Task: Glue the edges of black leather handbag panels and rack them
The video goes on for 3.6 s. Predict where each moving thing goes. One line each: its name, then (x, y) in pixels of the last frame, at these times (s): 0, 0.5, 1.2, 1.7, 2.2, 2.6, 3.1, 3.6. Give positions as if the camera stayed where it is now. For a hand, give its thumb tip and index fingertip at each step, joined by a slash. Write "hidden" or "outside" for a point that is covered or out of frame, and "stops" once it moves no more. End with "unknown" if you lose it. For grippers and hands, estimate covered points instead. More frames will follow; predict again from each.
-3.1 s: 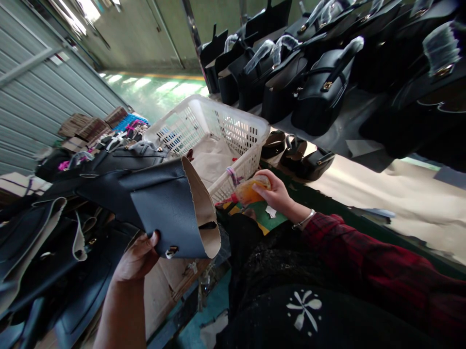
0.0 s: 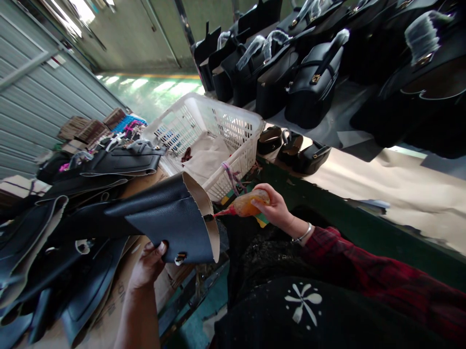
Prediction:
amber glue bottle with red nozzle: (247, 205) (245, 208) (246, 202) (247, 201) (246, 205) (251, 205) (248, 205) (253, 222)
right hand: (250, 201)/(253, 194) (249, 206)/(251, 197) (249, 199)/(252, 191) (252, 196)/(255, 189) (250, 201)/(252, 194) (254, 200)/(257, 193) (251, 199)/(254, 194) (253, 212)/(254, 208)

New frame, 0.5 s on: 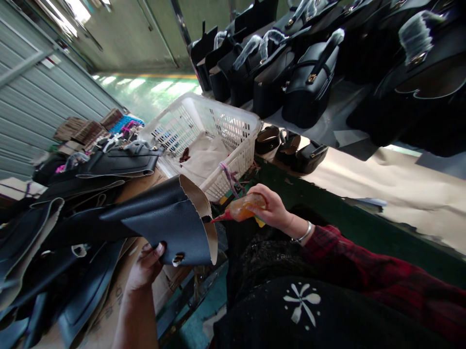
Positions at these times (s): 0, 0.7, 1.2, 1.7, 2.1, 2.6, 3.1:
amber glue bottle with red nozzle: (244, 207) (244, 202) (246, 201) (245, 204) (249, 205) (246, 205) (251, 221)
right hand: (247, 206)/(250, 197) (247, 199)/(250, 191) (251, 196)/(253, 189) (248, 201)/(250, 194) (253, 200)/(255, 192) (250, 199)/(252, 193) (252, 212)/(253, 208)

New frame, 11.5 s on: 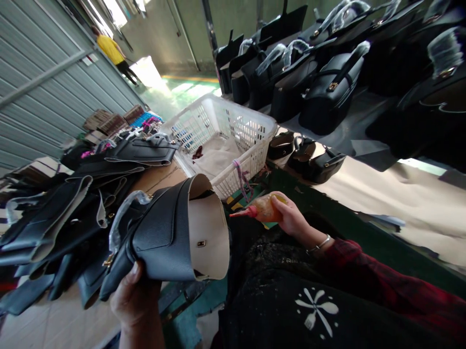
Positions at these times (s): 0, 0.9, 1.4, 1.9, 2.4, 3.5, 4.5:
black leather handbag shell: (167, 233) (179, 220) (180, 220) (181, 220) (182, 219) hidden hidden
amber glue bottle with red nozzle: (264, 208) (253, 200) (246, 200) (252, 213) (249, 208) (257, 232) (245, 231)
left hand: (143, 255)/(135, 242) (165, 241)/(164, 236) stops
right hand: (272, 197)/(271, 198) (258, 189)/(261, 189) (248, 191)/(252, 189) (253, 203)/(256, 200) (251, 199)/(254, 197) (258, 219)/(258, 220) (245, 218)/(232, 225)

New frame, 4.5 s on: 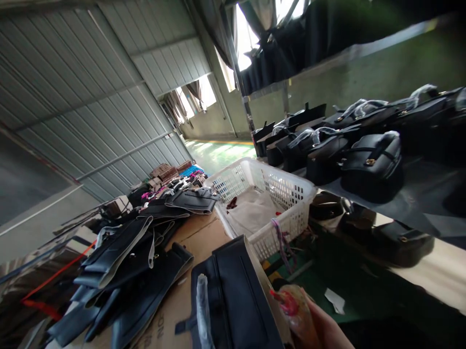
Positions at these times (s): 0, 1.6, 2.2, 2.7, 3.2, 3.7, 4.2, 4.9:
black leather handbag shell: hidden (223, 267) (233, 259) (236, 258) (240, 257) (239, 255) stops
amber glue bottle with red nozzle: (297, 312) hidden (320, 281) (324, 285) (326, 294) (329, 293) (330, 290) (329, 289)

